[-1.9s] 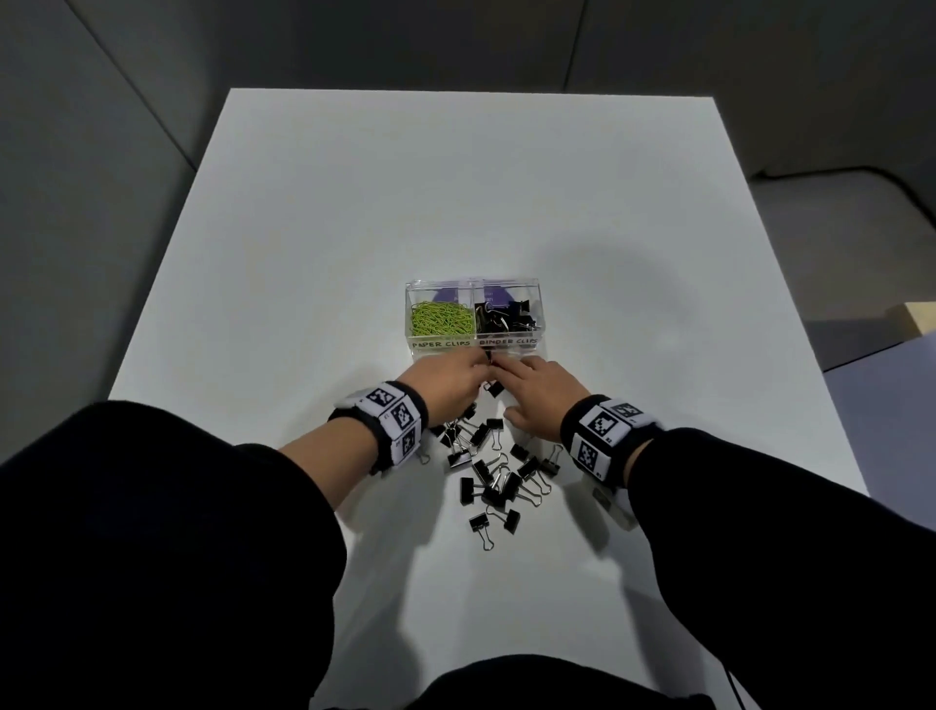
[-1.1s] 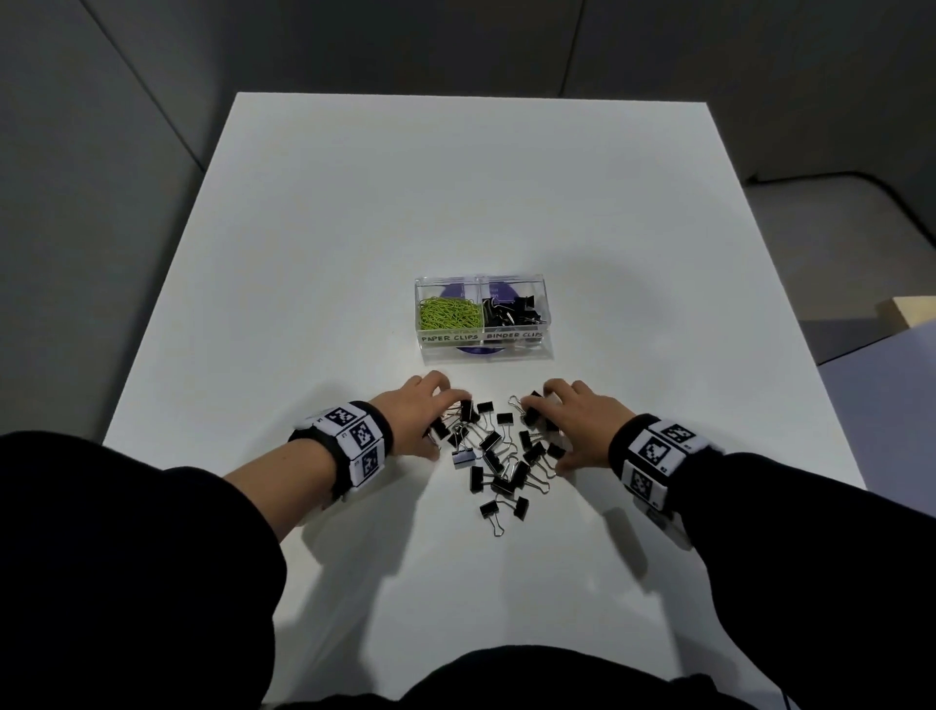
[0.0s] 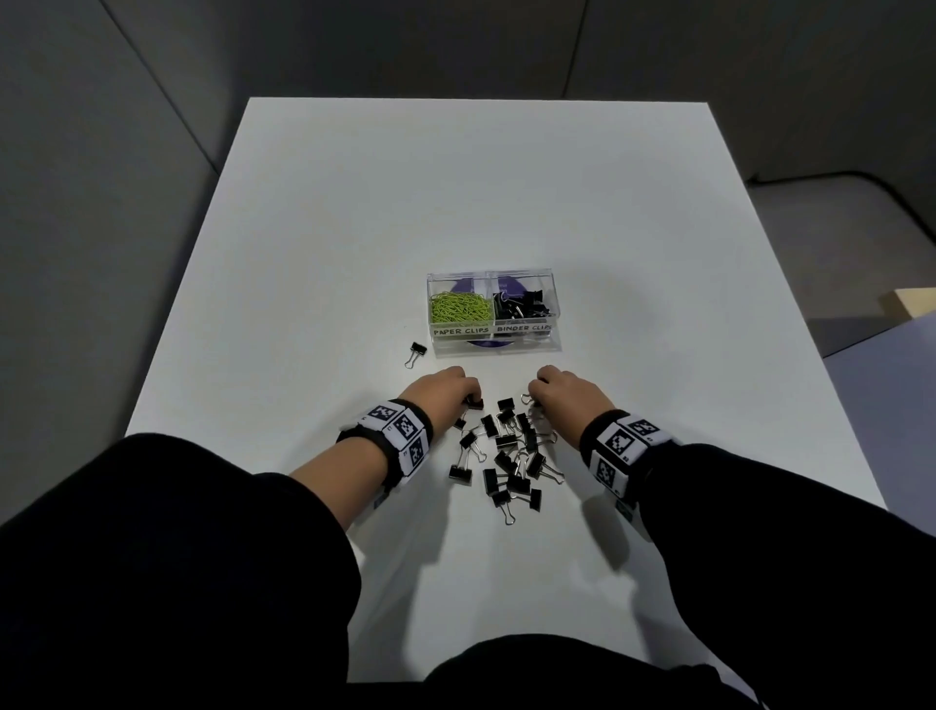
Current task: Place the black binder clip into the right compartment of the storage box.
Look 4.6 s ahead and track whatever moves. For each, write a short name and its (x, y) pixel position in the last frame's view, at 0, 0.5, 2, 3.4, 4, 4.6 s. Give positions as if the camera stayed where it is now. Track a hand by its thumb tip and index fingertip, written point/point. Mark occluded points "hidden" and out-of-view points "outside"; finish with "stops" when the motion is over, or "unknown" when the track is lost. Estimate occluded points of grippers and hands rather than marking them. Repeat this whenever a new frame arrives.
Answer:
left hand: (464, 399)/(476, 393) (480, 317)/(492, 309) (479, 493)/(487, 399) (474, 417)/(485, 401) (487, 372)/(496, 350) (527, 303)/(545, 279)
right hand: (554, 401)/(538, 395) (548, 291)/(538, 284) (520, 484)/(517, 385) (520, 401)/(516, 387) (535, 315)/(526, 308) (556, 387)/(550, 351)

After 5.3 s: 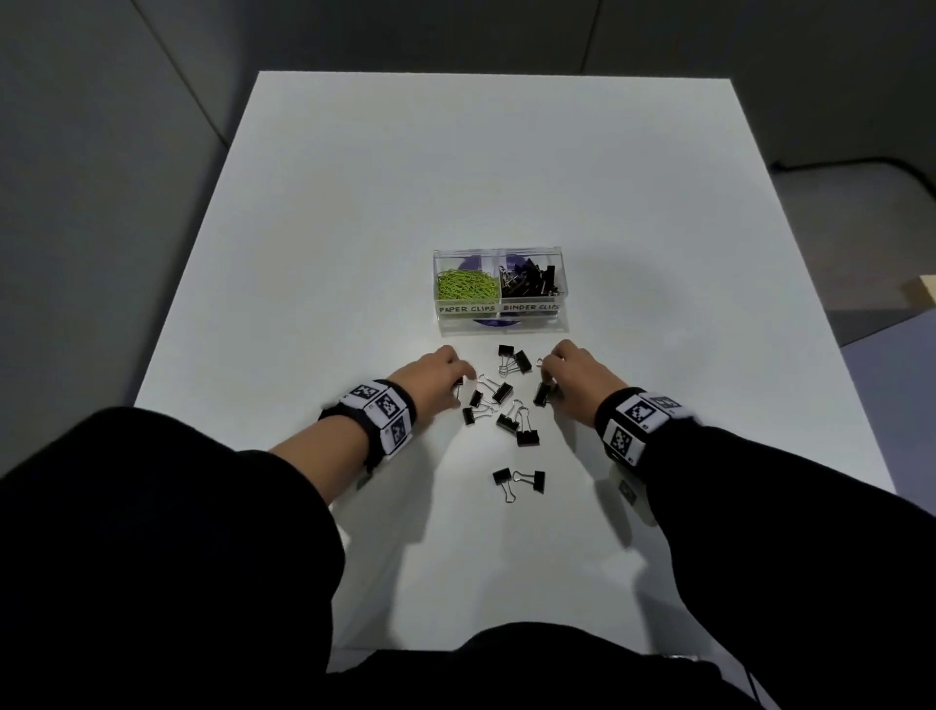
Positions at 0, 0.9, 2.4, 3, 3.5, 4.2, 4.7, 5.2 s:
black binder clip: (538, 480) (538, 480) (538, 480) (538, 480) (539, 479) (559, 419) hidden hidden
black binder clip: (528, 436) (528, 436) (528, 436) (528, 436) (528, 436) (528, 436) (535, 429) (572, 328)
black binder clip: (475, 398) (475, 398) (454, 401) hidden hidden hidden hidden hidden
black binder clip: hidden (557, 353) (551, 391) hidden hidden hidden hidden hidden
left hand: (460, 399)/(474, 371) (494, 412)/(482, 369) (461, 376)/(439, 386) (455, 405)/(446, 397) (512, 489)/(518, 460) (476, 410)/(492, 403) (519, 419)/(493, 384) (514, 412)/(501, 382)
right hand: (556, 389)/(549, 377) (588, 351)/(572, 345) (554, 392)/(561, 381) (556, 432)/(558, 435) (533, 487)/(543, 456) (556, 423)/(538, 420) (522, 429)/(546, 415) (559, 336)/(575, 318)

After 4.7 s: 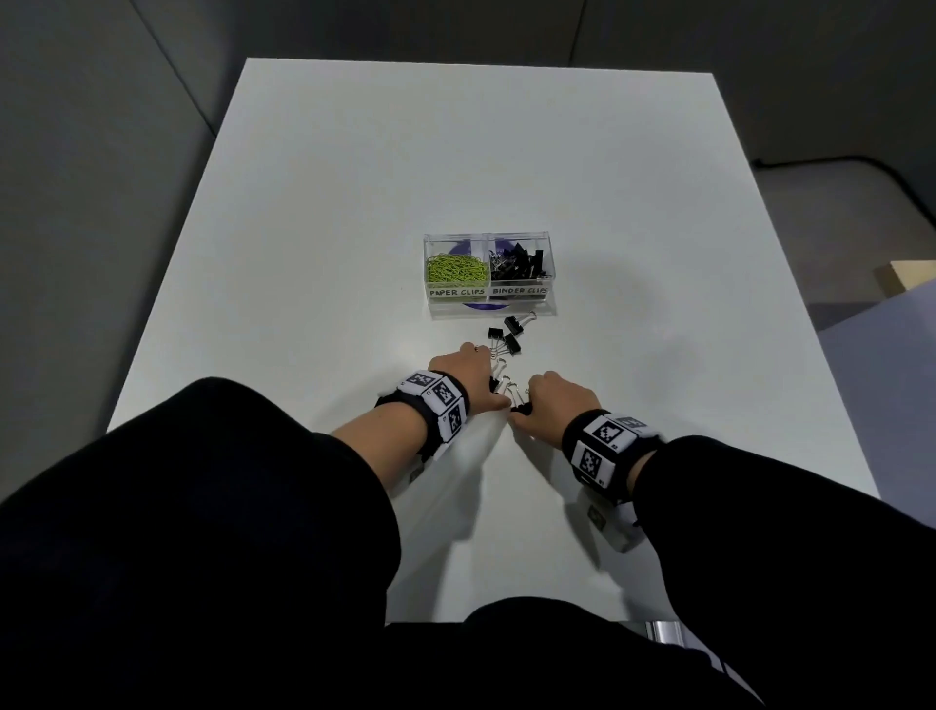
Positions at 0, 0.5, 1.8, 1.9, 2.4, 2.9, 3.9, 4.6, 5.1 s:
black binder clip: (524, 408) (559, 309) hidden hidden hidden hidden hidden hidden hidden
black binder clip: (494, 384) hidden (475, 377) (475, 377) (475, 377) (476, 373) (446, 303) hidden hidden
left hand: (509, 398)/(483, 366) (504, 392)/(491, 363) (448, 402)/(424, 385) (443, 404)/(426, 391) (440, 352)/(454, 348) (483, 378)/(473, 354) (457, 298)/(462, 300) (467, 265)/(470, 263) (533, 253)/(536, 247)
right hand: (511, 408)/(535, 395) (547, 316)/(563, 300) (523, 331)/(509, 307) (522, 335)/(518, 309) (529, 334)/(517, 322) (512, 354)/(513, 342) (516, 312)/(513, 304) (517, 262)/(502, 224) (676, 497)/(707, 512)

